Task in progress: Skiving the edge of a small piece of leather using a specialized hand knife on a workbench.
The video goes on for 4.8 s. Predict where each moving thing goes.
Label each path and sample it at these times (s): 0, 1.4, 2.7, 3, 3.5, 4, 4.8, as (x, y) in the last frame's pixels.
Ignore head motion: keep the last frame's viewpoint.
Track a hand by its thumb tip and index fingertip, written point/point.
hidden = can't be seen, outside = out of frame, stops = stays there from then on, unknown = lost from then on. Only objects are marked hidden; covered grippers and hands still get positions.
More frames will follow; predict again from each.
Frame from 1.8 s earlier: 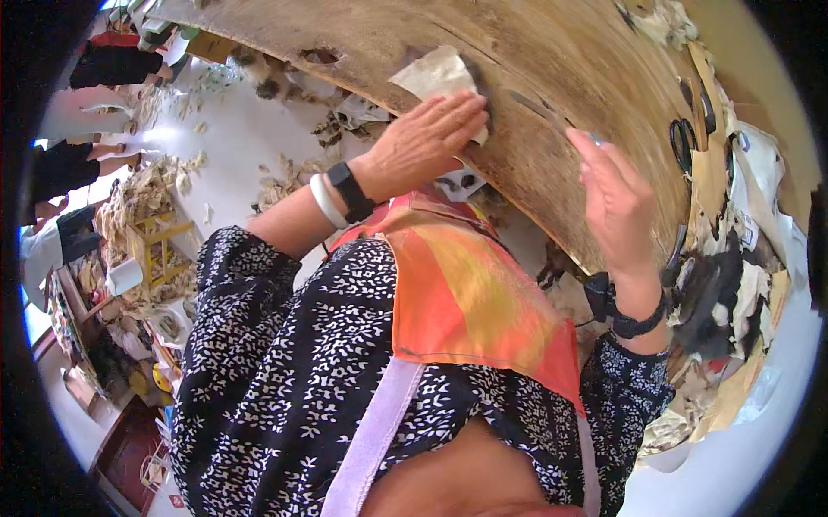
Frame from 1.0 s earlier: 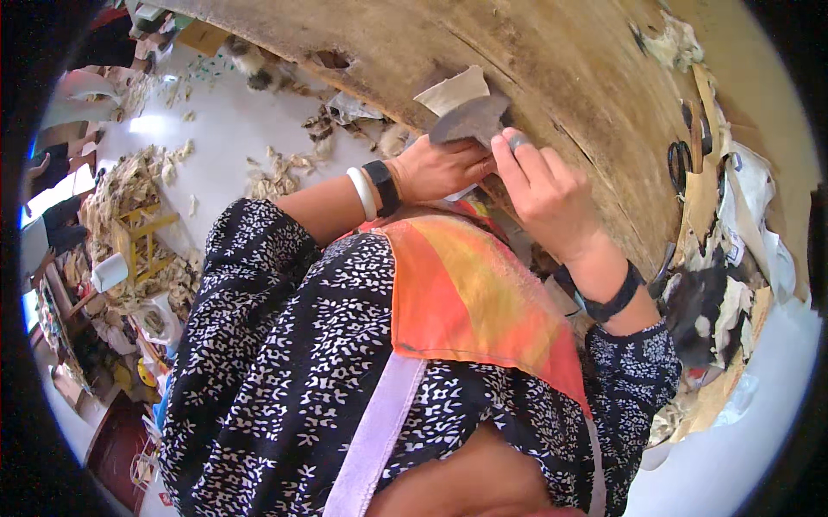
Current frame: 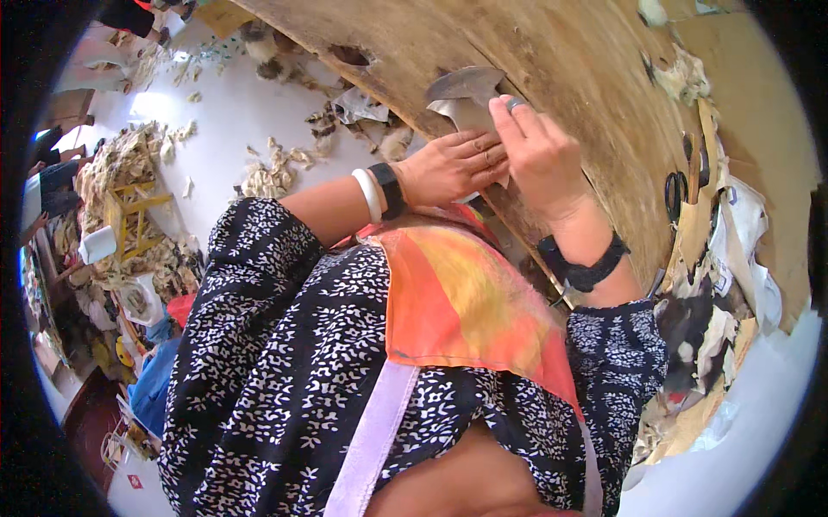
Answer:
curved-blade skiving knife: (480, 90) (467, 154) (465, 90) (470, 116) (551, 118) (519, 142) (482, 118)
small triangular fur-backed leather piece: (468, 114) (479, 117) (458, 107) (454, 91) (479, 99) (479, 113) (483, 87)
left hand: (476, 188)/(502, 166) (467, 209)/(489, 190) (468, 173)/(494, 153) (464, 179)/(485, 161) (462, 148)/(471, 88) (463, 188)/(472, 127) (464, 183)/(492, 159)
right hand: (512, 137)/(503, 104) (495, 198)/(487, 167) (496, 131)/(487, 101) (496, 156)/(491, 128) (588, 160)/(576, 133) (565, 189)/(545, 159) (509, 163)/(501, 134)

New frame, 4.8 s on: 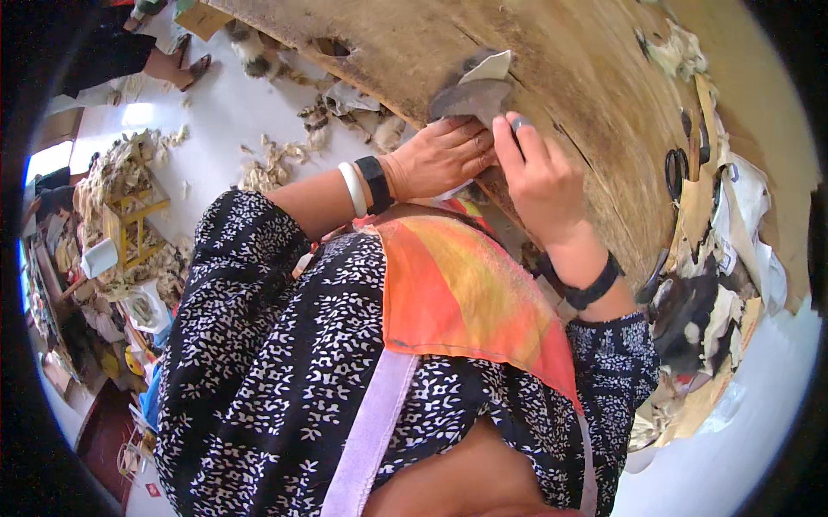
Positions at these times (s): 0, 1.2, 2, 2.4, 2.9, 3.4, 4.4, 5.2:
curved-blade skiving knife: (485, 106) (514, 141) (564, 113) (565, 121) (544, 111) (522, 104) (462, 88) (606, 116)
small triangular fur-backed leather piece: (486, 75) (511, 106) (499, 104) (491, 120) (495, 108) (455, 93) (461, 108) (524, 129)
left hand: (467, 173)/(496, 148) (475, 197)/(512, 173) (481, 127)/(510, 84) (459, 156)/(469, 118) (478, 111)/(487, 63) (483, 187)/(503, 124) (492, 220)/(511, 162) (512, 129)/(519, 109)
right hand: (513, 152)/(504, 122) (535, 194)/(529, 163) (602, 167)/(590, 132) (596, 179)/(588, 144) (578, 168)/(567, 134) (570, 161)/(553, 125) (508, 130)/(479, 100) (534, 142)/(545, 96)

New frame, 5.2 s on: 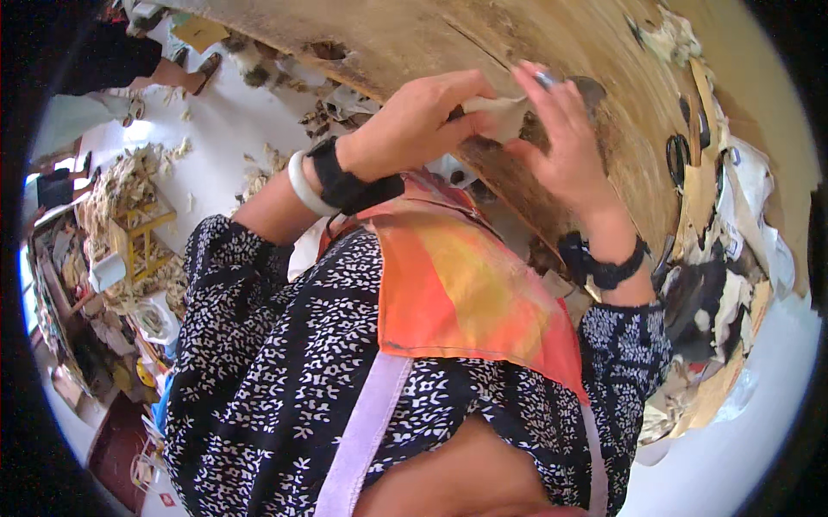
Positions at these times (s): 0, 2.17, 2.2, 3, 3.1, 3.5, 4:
curved-blade skiving knife: (586, 98) (590, 115) stops
left hand: (486, 119)/(491, 98) (352, 96)/(348, 59) (339, 87)/(334, 51) (299, 21)/(296, 2) (298, 21)/(296, 3) (294, 23)/(293, 16) (287, 24)/(284, 20)
right hand: (511, 131)/(518, 82) (533, 180)/(534, 137) (533, 182)/(534, 138) outside outside outside outside

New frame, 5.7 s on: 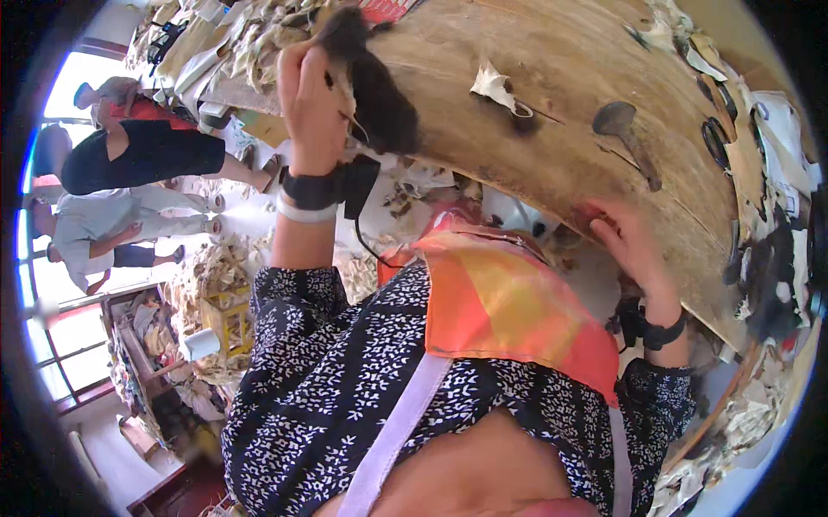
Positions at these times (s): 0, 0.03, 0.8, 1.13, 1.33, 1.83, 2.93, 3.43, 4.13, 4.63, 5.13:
curved-blade skiving knife: (624, 133) (624, 133) (624, 133) (624, 133) (624, 133) (624, 133) (624, 133) (624, 133) (645, 115) (539, 138) (554, 142)
large black fur pelt with cream underside: (375, 90) (373, 91) (533, 131) (499, 115) (507, 113) (471, 115) (528, 129) (513, 142) (475, 124) (489, 129) (486, 145)
small ragged fur scrap: (498, 90) (498, 90) (498, 90) (498, 90) (555, 130) (666, 54) hidden hidden hidden hidden hidden
left hand: (325, 62)/(332, 55) (322, 59)/(329, 50) (484, 172)/(500, 139) (462, 154)/(473, 122) (466, 153)/(477, 121) (429, 139)/(424, 104) (496, 181)/(509, 146) (504, 207)/(522, 156) (518, 200)/(521, 131) (522, 189)/(533, 164) (524, 195)/(535, 169)
right hand: (594, 223)/(587, 201) (594, 223)/(588, 202) (587, 174)/(586, 158) (562, 155)/(560, 133) (563, 150)/(567, 139) (702, 98)/(696, 89) (594, 157)/(574, 132) (662, 199)/(667, 175) (650, 152)/(644, 118) (544, 172)/(532, 150) (546, 177)/(535, 156)

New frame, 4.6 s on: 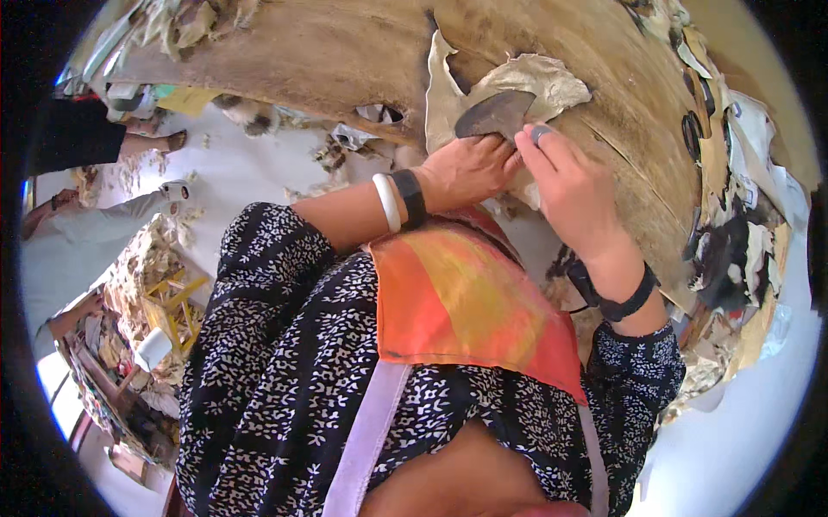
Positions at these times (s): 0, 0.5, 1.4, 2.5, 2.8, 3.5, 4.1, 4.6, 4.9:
curved-blade skiving knife: (507, 120) (512, 131) hidden (601, 120) (532, 121) (525, 141) (529, 126) (540, 160) (524, 147)
large black fur pelt with cream underside: (479, 106) (473, 122) (522, 131) (474, 116) (471, 120) (472, 139) (471, 134) (472, 146) (459, 148)
left hand: (498, 179)/(513, 152) (498, 185)/(513, 156) (530, 224)/(563, 161) (494, 187)/(526, 130) (509, 173)/(531, 143) (505, 193)/(518, 175) (507, 183)/(528, 157) (505, 192)/(527, 177) (501, 193)/(517, 172)
right hand: (536, 164)/(525, 137) (535, 169)/(525, 144) (590, 120)/(597, 101) (608, 149)/(616, 132) (560, 157)/(555, 137) (533, 172)/(538, 157) (543, 150)/(544, 135) (553, 192)/(550, 173) (540, 179)/(534, 159)

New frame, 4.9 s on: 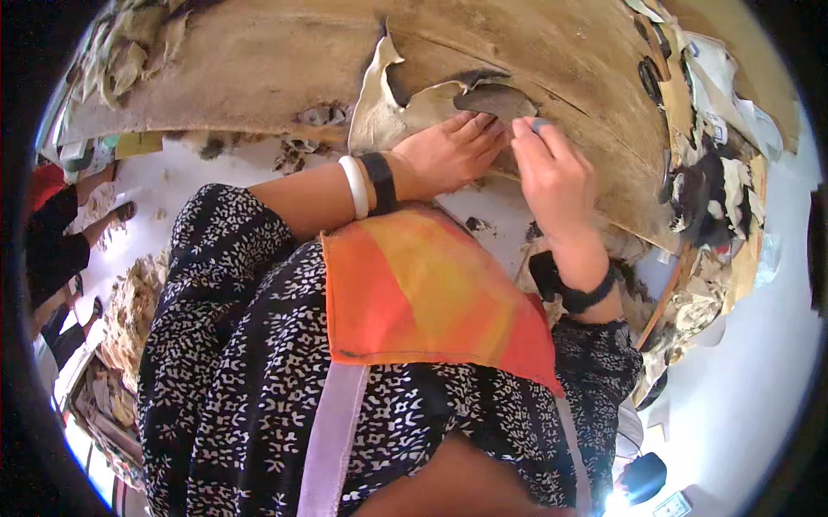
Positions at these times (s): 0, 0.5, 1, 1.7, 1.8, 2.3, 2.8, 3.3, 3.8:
curved-blade skiving knife: (506, 107) (475, 88) (472, 92) (430, 86) (410, 102) (399, 127) (395, 91) (467, 110) (571, 82)
large black fur pelt with cream underside: (420, 114) (410, 106) (426, 113) (398, 106) (412, 106) (443, 114) (443, 102) (424, 97) (417, 86)
left hand: (474, 166)/(493, 142) (463, 167)/(488, 134) (451, 175)/(488, 138) (438, 152)/(456, 126) (429, 181)/(455, 153) (444, 172)/(465, 157) (453, 176)/(480, 161) (469, 163)/(482, 148) (467, 148)/(495, 105)
right hand: (524, 149)/(518, 123) (505, 134)/(496, 106) (508, 137)/(496, 113) (464, 127)/(447, 100) (454, 154)/(433, 123) (441, 167)/(412, 134) (435, 139)/(410, 109) (497, 156)/(482, 126) (578, 123)/(578, 99)

